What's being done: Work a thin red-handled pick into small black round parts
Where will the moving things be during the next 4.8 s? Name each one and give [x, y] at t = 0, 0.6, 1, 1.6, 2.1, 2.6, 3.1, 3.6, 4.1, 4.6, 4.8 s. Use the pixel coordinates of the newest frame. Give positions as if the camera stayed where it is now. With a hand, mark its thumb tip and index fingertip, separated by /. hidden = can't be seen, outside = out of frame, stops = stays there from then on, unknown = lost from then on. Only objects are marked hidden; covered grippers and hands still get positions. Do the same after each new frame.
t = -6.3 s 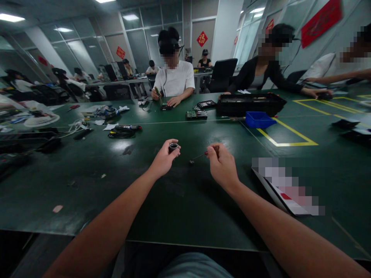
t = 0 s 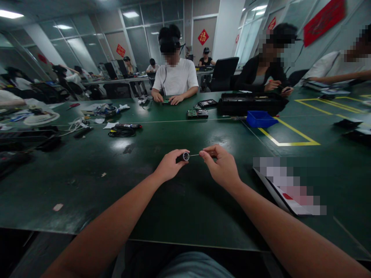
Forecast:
thin red-handled pick: [201, 154] [202, 156] [203, 151] [206, 152] [205, 153] [204, 154] [207, 152] stops
black cylindrical part with silver rim: [184, 157] [184, 157] [184, 155] [185, 158] [185, 159] [186, 161] [177, 147] [185, 157] [174, 149] [109, 147] [82, 152]
left hand: [187, 162]/[190, 152] [187, 162]/[190, 154] [188, 161]/[190, 150] [187, 163]/[191, 154] [188, 164]/[191, 153] [188, 165]/[192, 155] [183, 151]/[182, 143] [190, 160]/[190, 157] [181, 152]/[182, 150] [111, 140]/[114, 138] [85, 147]/[88, 145]
right hand: [201, 151]/[202, 154] [205, 152]/[200, 150] [210, 145]/[207, 148] [212, 144]/[209, 149] [208, 147]/[205, 151] [207, 148]/[205, 151] [211, 146]/[209, 149] [212, 145]/[209, 148] [212, 145]/[209, 149] stops

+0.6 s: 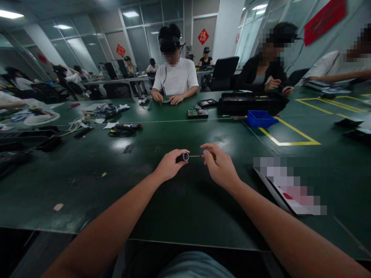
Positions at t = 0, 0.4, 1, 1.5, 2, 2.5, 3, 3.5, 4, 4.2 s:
thin red-handled pick: [202, 156] [203, 151] [206, 152] [205, 153] [204, 154] [207, 152] stops
black cylindrical part with silver rim: [184, 157] [184, 155] [185, 158] [185, 159] [186, 161] [177, 147] [186, 157] [174, 149] [109, 147] [82, 152]
left hand: [187, 162]/[190, 153] [188, 160]/[190, 150] [188, 163]/[191, 154] [188, 164]/[191, 153] [188, 165]/[192, 154] [183, 151]/[182, 143] [190, 160]/[190, 157] [182, 151]/[182, 150] [111, 140]/[114, 138] [85, 147]/[88, 145]
right hand: [205, 152]/[200, 150] [210, 145]/[207, 148] [212, 144]/[209, 148] [208, 147]/[205, 151] [207, 148]/[205, 151] [211, 145]/[209, 149] [212, 145]/[209, 148] [212, 145]/[209, 149] stops

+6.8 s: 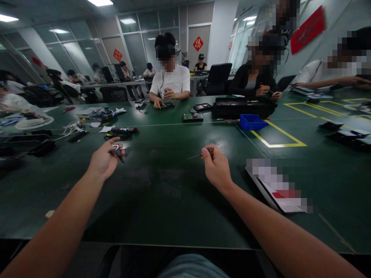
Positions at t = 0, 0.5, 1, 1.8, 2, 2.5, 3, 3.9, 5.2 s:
black cylindrical part with silver rim: [116, 151] [175, 153] [183, 164] [183, 158] stops
left hand: [118, 148]/[119, 139] [176, 151]/[179, 141] [186, 169]/[190, 159] [187, 163]/[189, 155] stops
right hand: [204, 149]/[201, 152] [204, 149]/[202, 152] [203, 150]/[202, 151] [204, 148]/[202, 150] [203, 148]/[201, 151] [201, 152]/[198, 153] [204, 150]/[201, 152] [208, 146]/[204, 150] [210, 145]/[207, 150]

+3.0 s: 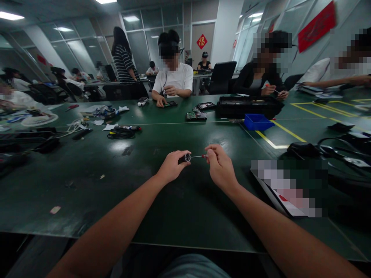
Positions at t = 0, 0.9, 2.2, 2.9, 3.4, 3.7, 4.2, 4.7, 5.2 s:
thin red-handled pick: [203, 156] [206, 154] [208, 153] [203, 154] [203, 155] [206, 152] [207, 154] [207, 155] [210, 151]
black cylindrical part with silver rim: [186, 158] [187, 158] [186, 159] [185, 157] [184, 157] [186, 155] [186, 161] [187, 161] [175, 145]
left hand: [189, 162]/[191, 153] [189, 163]/[192, 155] [187, 163]/[191, 154] [188, 162]/[189, 153] [188, 162]/[189, 154] [188, 160]/[192, 151] [188, 166]/[191, 157] [189, 165]/[191, 157] [183, 146]/[181, 146]
right hand: [208, 150]/[205, 151] [212, 146]/[208, 150] [214, 145]/[211, 150] [205, 147]/[205, 155] [207, 149]/[204, 152] [214, 144]/[209, 149] [212, 146]/[208, 151] [210, 147]/[207, 152] [215, 145]/[211, 148]

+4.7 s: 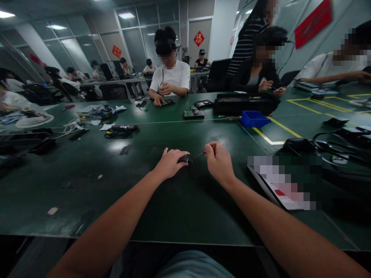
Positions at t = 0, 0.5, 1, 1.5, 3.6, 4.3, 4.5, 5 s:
black cylindrical part with silver rim: [185, 159] [172, 144] [191, 162] [158, 151] [46, 183] [97, 165] [127, 154] [185, 154]
left hand: [187, 163]/[189, 155] [180, 145]/[179, 144] [195, 165]/[196, 163] [166, 140]/[165, 145] [51, 177]/[41, 176] [98, 163]/[97, 151] [129, 150]/[132, 141] [186, 155]/[192, 146]
right hand: [207, 145]/[205, 149] [211, 142]/[208, 146] [215, 142]/[211, 144] [213, 142]/[209, 145] [208, 145]/[205, 148] stops

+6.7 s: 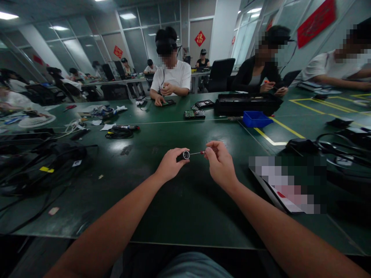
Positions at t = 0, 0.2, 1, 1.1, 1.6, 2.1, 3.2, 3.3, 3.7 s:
thin red-handled pick: [203, 152] [204, 149] [204, 152] [204, 152] [205, 152] [206, 151] [209, 150] [209, 149] [210, 147]
black cylindrical part with silver rim: [184, 155] [184, 154] [185, 157] [185, 157] [186, 157] [185, 158] [177, 146] [175, 146] [189, 162]
left hand: [188, 161]/[190, 151] [188, 158]/[190, 148] [188, 161]/[191, 152] [187, 161]/[191, 152] [188, 162]/[191, 152] [189, 162]/[191, 152] [181, 149]/[182, 143] [180, 145]/[182, 146] [193, 164]/[196, 163]
right hand: [207, 147]/[205, 146] [212, 143]/[208, 145] [208, 144]/[205, 148] [207, 145]/[205, 148] [209, 145]/[206, 149] [211, 145]/[208, 148] [212, 143]/[210, 147] [213, 143]/[210, 146] [216, 142]/[212, 144]

